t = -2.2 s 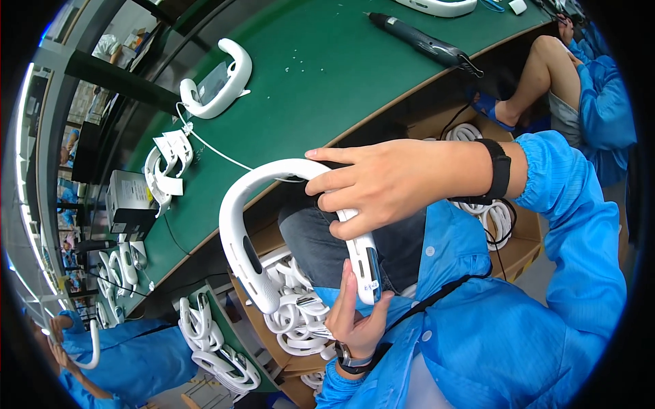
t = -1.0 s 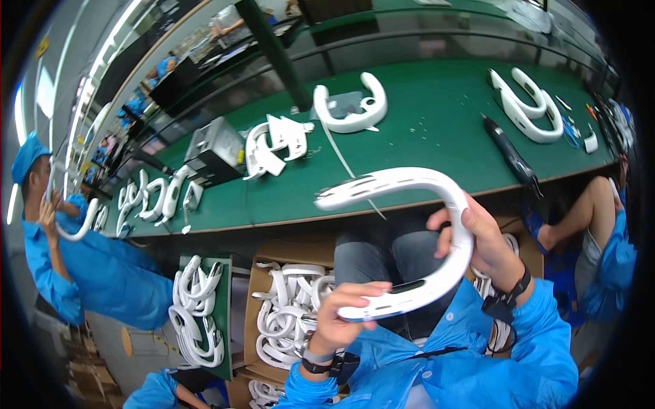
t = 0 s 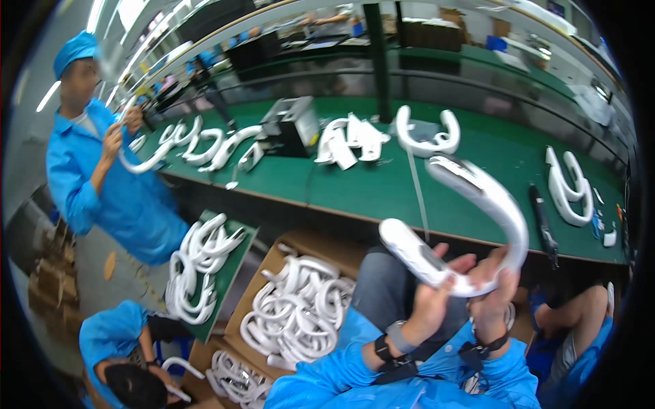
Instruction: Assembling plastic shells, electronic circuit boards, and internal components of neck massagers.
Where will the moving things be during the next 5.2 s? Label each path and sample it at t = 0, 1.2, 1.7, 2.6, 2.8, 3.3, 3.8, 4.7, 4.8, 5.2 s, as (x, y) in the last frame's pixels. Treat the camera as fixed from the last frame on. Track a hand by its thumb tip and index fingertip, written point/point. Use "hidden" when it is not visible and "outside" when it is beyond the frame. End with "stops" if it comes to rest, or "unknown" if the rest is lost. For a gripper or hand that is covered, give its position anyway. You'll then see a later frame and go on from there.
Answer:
white U-shaped neck massager: (501, 266) (592, 295) (520, 287) (456, 282) (411, 271) (394, 279) (391, 281) (403, 271) (453, 270) (487, 254)
left hand: (457, 282)/(450, 247) (437, 280)/(451, 291) (448, 280)/(459, 278) (393, 258)/(403, 235) (380, 260)/(398, 253) (367, 255)/(382, 244) (361, 255)/(377, 237) (381, 263)/(402, 258) (387, 257)/(411, 248) (436, 265)/(460, 270)
right hand: (514, 264)/(501, 262) (588, 264)/(592, 278) (536, 289)/(528, 296) (490, 290)/(459, 279) (453, 310)/(426, 293) (426, 308)/(405, 307) (423, 314)/(403, 311) (410, 343)/(413, 310) (436, 325)/(436, 314) (562, 336)/(549, 330)

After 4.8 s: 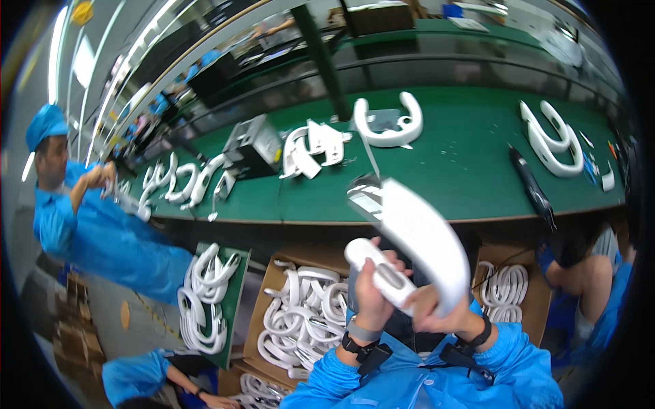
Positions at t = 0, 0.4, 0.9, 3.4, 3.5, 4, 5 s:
white U-shaped neck massager: (430, 261) (469, 232) (498, 206) (535, 267) (503, 265) (556, 290) (364, 264)
left hand: (359, 262)/(385, 245) (416, 256)/(445, 254) (414, 265)/(426, 269) (425, 268)/(434, 269) (423, 274)/(431, 274) (428, 276)/(435, 276) (359, 287)/(373, 283)
right hand: (419, 323)/(419, 311) (558, 319)/(543, 313) (570, 350)/(556, 360) (579, 274)/(567, 263) (537, 283)/(523, 278) (584, 303)/(567, 292) (401, 295)/(372, 286)

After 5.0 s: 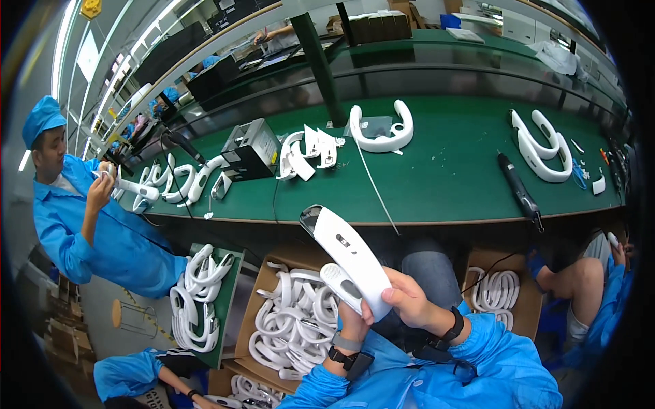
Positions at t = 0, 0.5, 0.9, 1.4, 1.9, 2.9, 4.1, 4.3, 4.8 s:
white U-shaped neck massager: (353, 266) (347, 289) (337, 298) (352, 292) (265, 331) (196, 322) (185, 287) (187, 283) (190, 270)
left hand: (349, 290)/(363, 287) (306, 283)/(331, 270) (305, 285)/(326, 273) (330, 297)/(345, 285) (264, 337)/(263, 335) (199, 331)/(204, 325) (194, 302)/(193, 295) (202, 297)/(195, 289) (209, 277)/(200, 275)
right hand: (388, 293)/(361, 285) (361, 310)/(341, 309) (350, 320)/(338, 323) (355, 291)/(349, 288) (344, 304)/(338, 299) (355, 293)/(347, 295) (349, 296)/(343, 300) stops

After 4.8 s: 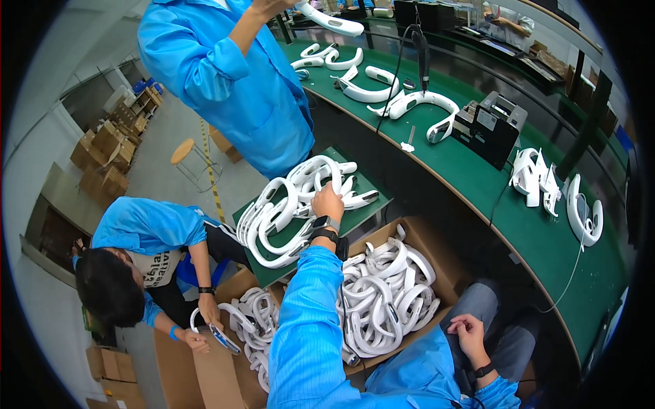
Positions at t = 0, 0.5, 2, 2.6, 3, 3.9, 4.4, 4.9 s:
white U-shaped neck massager: hidden hidden (493, 384) (493, 384) (489, 386) outside (530, 395) (527, 391)
white plastic cover shell: hidden hidden hidden hidden hidden outside (527, 399) (525, 395)
left hand: (340, 196)/(332, 187) (342, 205)/(337, 191) (556, 350)/(563, 348) (568, 357)/(569, 360) (562, 340)/(562, 334) (566, 371)/(568, 375) (523, 393)/(533, 385) (521, 391)/(530, 381)
right hand: (459, 322)/(452, 322) (459, 321)/(452, 321) (442, 408)/(438, 408) outside (478, 396)/(484, 394) outside (507, 384)/(520, 379) (504, 379)/(517, 374)

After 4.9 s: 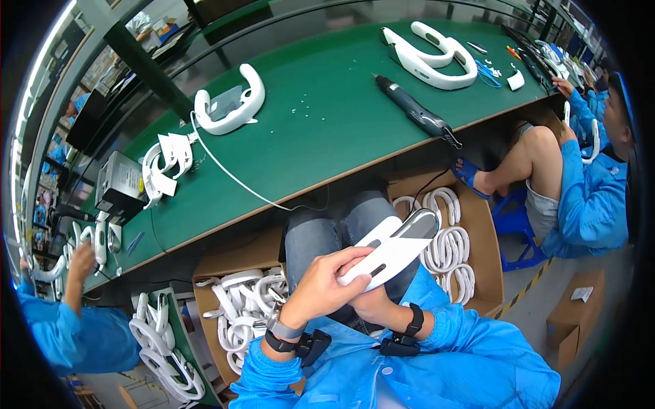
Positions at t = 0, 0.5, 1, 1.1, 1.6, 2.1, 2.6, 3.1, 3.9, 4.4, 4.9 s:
white U-shaped neck massager: (387, 256) (389, 253) (359, 259) (341, 272) (337, 271) (335, 270) (337, 272) (336, 280) (341, 293) (336, 291) (329, 298)
white plastic cover shell: (389, 262) (391, 255) (361, 257) (346, 270) (342, 270) (340, 270) (332, 283) (322, 302) (322, 299) (319, 296) (320, 303)
left hand: (365, 278)/(369, 253) (368, 277)/(372, 251) (334, 261)/(339, 228) (311, 233)/(333, 210) (312, 229)/(324, 211) (312, 231)/(324, 212) (297, 240)/(300, 233) (292, 260)/(299, 255) (293, 262)/(296, 258) (286, 259)/(292, 258) (276, 269)/(283, 265)
right hand: (334, 292)/(343, 270) (337, 290)/(345, 270) (348, 320)/(338, 308) (353, 323)/(339, 314) (351, 301)/(339, 297) (348, 302)/(337, 296) (352, 311)/(349, 291) (361, 324)/(363, 309) (351, 320)/(357, 311) (349, 321)/(354, 310) (352, 330)/(358, 317)

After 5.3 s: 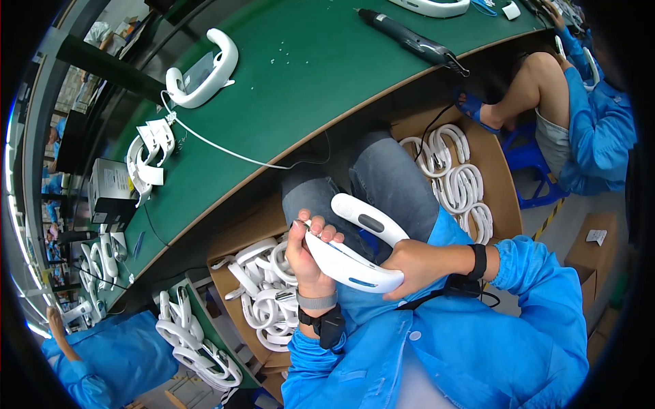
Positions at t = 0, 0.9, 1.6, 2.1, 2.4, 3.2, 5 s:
white U-shaped neck massager: (358, 261) (373, 234) (362, 227) (368, 224) (370, 221) (371, 228) (320, 150)
white plastic cover shell: (351, 267) (377, 239) (371, 96) (344, 56) (343, 43) (335, 40) (335, 40)
left hand: (292, 221)/(302, 220) (319, 199)/(330, 199) (289, 203)/(299, 203) (294, 201)/(304, 198) (296, 196)/(306, 190) (289, 202)/(280, 168) (351, 200)/(343, 183)
right hand: (389, 296)/(390, 284) (389, 267)/(387, 224) (385, 131)/(383, 81) (352, 78)/(349, 39) (354, 64)/(348, 31) (358, 209)/(350, 177) (387, 121)/(382, 105)

